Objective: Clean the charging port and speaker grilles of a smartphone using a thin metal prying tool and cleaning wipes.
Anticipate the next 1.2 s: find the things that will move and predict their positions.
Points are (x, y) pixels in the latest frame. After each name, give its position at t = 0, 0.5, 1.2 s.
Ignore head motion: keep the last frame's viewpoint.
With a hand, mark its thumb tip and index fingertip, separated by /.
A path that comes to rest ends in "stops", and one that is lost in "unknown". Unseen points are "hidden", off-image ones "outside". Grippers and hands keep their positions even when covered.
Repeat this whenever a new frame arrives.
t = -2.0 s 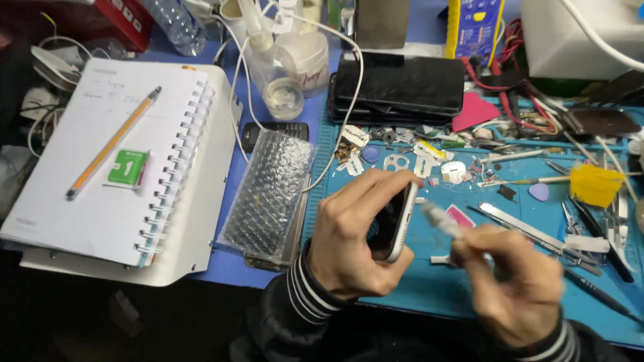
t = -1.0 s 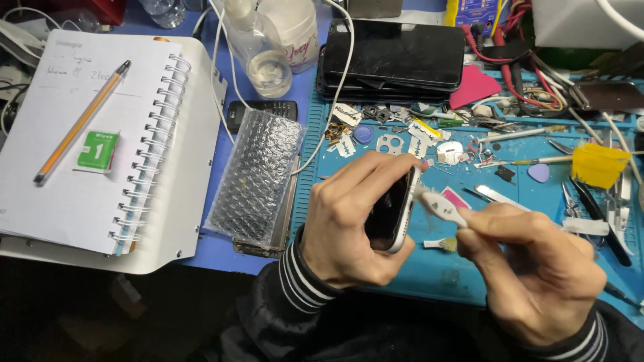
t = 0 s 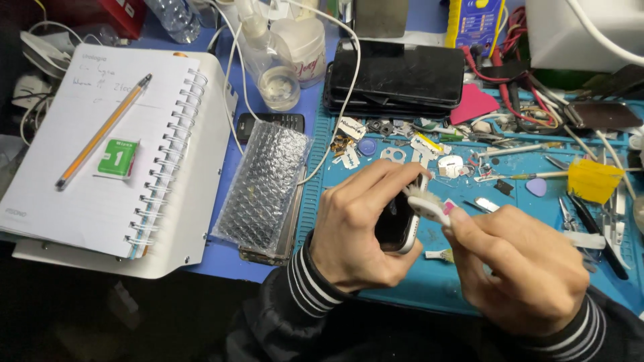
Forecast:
white smartphone: (399, 219) (400, 215) (385, 214)
white cleaning brush: (435, 210) (515, 183) (463, 230)
left hand: (414, 238)/(425, 173) (411, 241)/(423, 175) (399, 238)/(415, 173)
right hand: (455, 229)/(455, 225) (511, 217)/(532, 211) (472, 259)/(479, 246)

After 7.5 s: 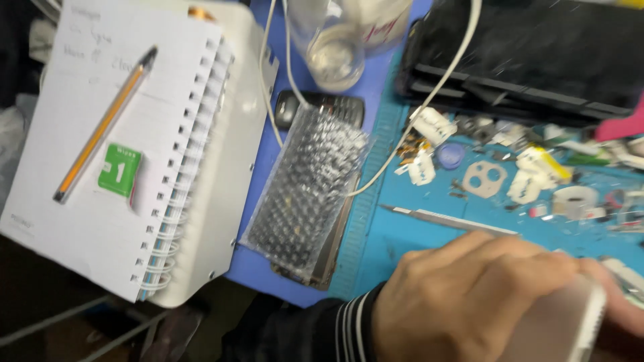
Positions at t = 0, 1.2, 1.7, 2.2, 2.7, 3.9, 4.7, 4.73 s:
white smartphone: (558, 324) (427, 283) (425, 277) (425, 271) (419, 268) (415, 275) stops
small white cleaning wipe: hidden (641, 306) (641, 306) (642, 301) outside (534, 309) (548, 339) (547, 341)
left hand: (571, 314)/(561, 266) outside/(535, 306) (504, 357)/(543, 306) (511, 360)/(548, 314) (530, 361)/(540, 315) (497, 306)/(499, 299) (538, 354)/(540, 351) (538, 356)/(538, 352)
right hand: outside/(613, 275) outside outside outside outside (558, 335)/(585, 314) (521, 334)/(540, 290) (516, 333)/(534, 294)

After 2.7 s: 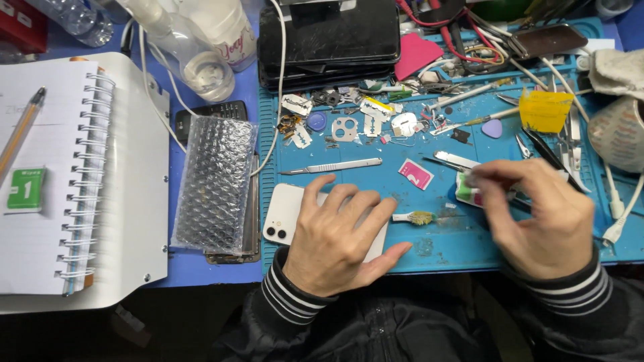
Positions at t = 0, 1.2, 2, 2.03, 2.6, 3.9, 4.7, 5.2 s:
small white cleaning wipe: (473, 181) (396, 204) (400, 211) (400, 212) (378, 198) (170, 176) (175, 177) (225, 216)
clear spray bottle: (191, 58) (191, 58) (191, 58) (191, 58) (191, 58) (258, 176) (240, 203) (145, 50)
left hand: (405, 241)/(393, 201) (343, 187)/(352, 190) (380, 210)/(382, 208) (381, 212)/(382, 210) (359, 209)/(358, 204) (155, 197)/(160, 185) (155, 201)/(167, 190) (210, 224)/(208, 219)
right hand: (484, 185)/(485, 168) (415, 214)/(423, 191) (396, 227)/(394, 188) (392, 228)/(391, 192) (387, 212)/(383, 192) (219, 196)/(158, 142) (212, 200)/(205, 199) outside

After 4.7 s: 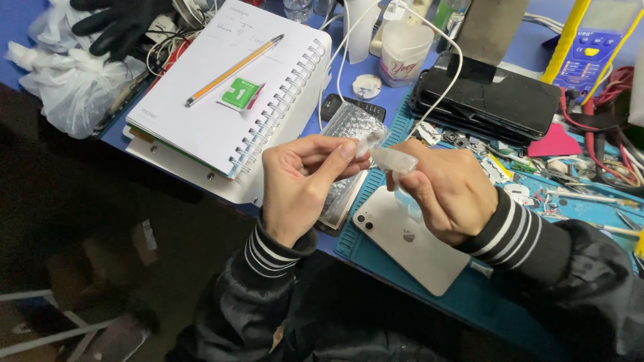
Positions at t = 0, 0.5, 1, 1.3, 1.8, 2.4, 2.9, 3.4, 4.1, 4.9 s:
white smartphone: (411, 239) (411, 239) (411, 239) (411, 239) (411, 239) (411, 239) (411, 239) (411, 239) (411, 239) (431, 250)
small white cleaning wipe: (368, 142) (373, 190) (409, 205) (456, 201) hidden hidden hidden (558, 251) stops
clear spray bottle: (406, 185) (395, 46) (401, 46) (437, 42) (472, 85) (417, 77) (421, 46) (398, 42) (446, 53) (446, 53)
left hand: (353, 151)/(359, 148) (363, 190)/(362, 185) (395, 201)/(397, 194) (437, 202)/(442, 192) (475, 177)/(460, 88) (419, 125)/(428, 122) outside outside (463, 59)/outside (438, 296)/(486, 243)
right hand: (404, 171)/(385, 169) outside (385, 40)/outside (457, 162)/(478, 111) (519, 225)/(523, 217) (557, 244)/(566, 244) (553, 260)/(566, 258) (550, 262)/(561, 255) (557, 261)/(567, 255) (558, 261)/(567, 254)

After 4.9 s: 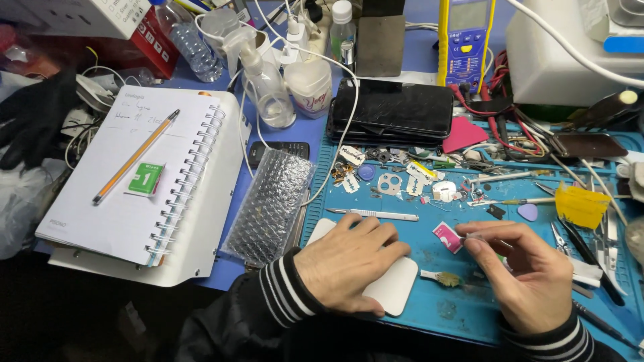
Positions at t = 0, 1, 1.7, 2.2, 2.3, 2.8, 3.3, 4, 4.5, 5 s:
white smartphone: (366, 267) (395, 244) (397, 256) (402, 263) (402, 262) (401, 258) (377, 245) (351, 243) (361, 248) (360, 248)
small white cleaning wipe: (470, 238) (463, 240) (442, 263) (431, 273) (432, 269) (432, 258) (402, 237) (369, 230) (381, 237) (385, 236)
thin dark metal pick: hidden (464, 226) hidden hidden hidden hidden (492, 242) (482, 247) (442, 222) (442, 222)
left hand: (379, 314)/(406, 249) (400, 283)/(431, 190) (423, 290)/(403, 222) (432, 301)/(419, 259) (438, 304)/(419, 261) (441, 309)/(424, 260) (424, 265)/(385, 239) (396, 258)/(350, 235) (404, 262)/(360, 241) (408, 260)/(360, 242)
right hand: (469, 249)/(474, 240) (470, 249)/(472, 236) (448, 266)/(445, 260) (439, 287)/(444, 289) (439, 283)/(444, 289) (438, 273)/(438, 272) (530, 276)/(532, 258) (513, 253)/(518, 246) (396, 223)/(390, 211) (415, 231)/(415, 215)

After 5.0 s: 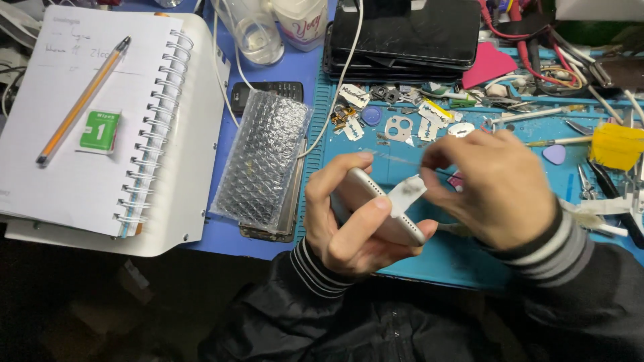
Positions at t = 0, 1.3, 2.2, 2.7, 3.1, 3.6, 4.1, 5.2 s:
white smartphone: (376, 208) (397, 207) (395, 210) (400, 211) (397, 216) (395, 216) (404, 215) (415, 220)
small white cleaning wipe: (406, 193) (434, 191) (425, 198) (432, 196) (431, 199) (430, 199) (446, 202) (451, 206)
silver scalpel-like prying tool: (413, 163) (541, 163) (529, 184) (527, 197) (528, 202) (497, 209) (458, 213) (460, 214)
left hand: (432, 219)/(379, 203) (448, 212)/(415, 207) (429, 213)/(409, 220) (425, 210)/(424, 224) (426, 208)/(423, 223) (413, 213)/(409, 204) (444, 224)/(399, 228) (449, 227)/(398, 205)
right hand: (432, 182)/(435, 164) (513, 191)/(539, 160) (495, 216)/(527, 184) (486, 218)/(526, 195) (491, 226)/(530, 199) (493, 233)/(531, 214) (487, 231)/(502, 222) (498, 233)/(541, 207)

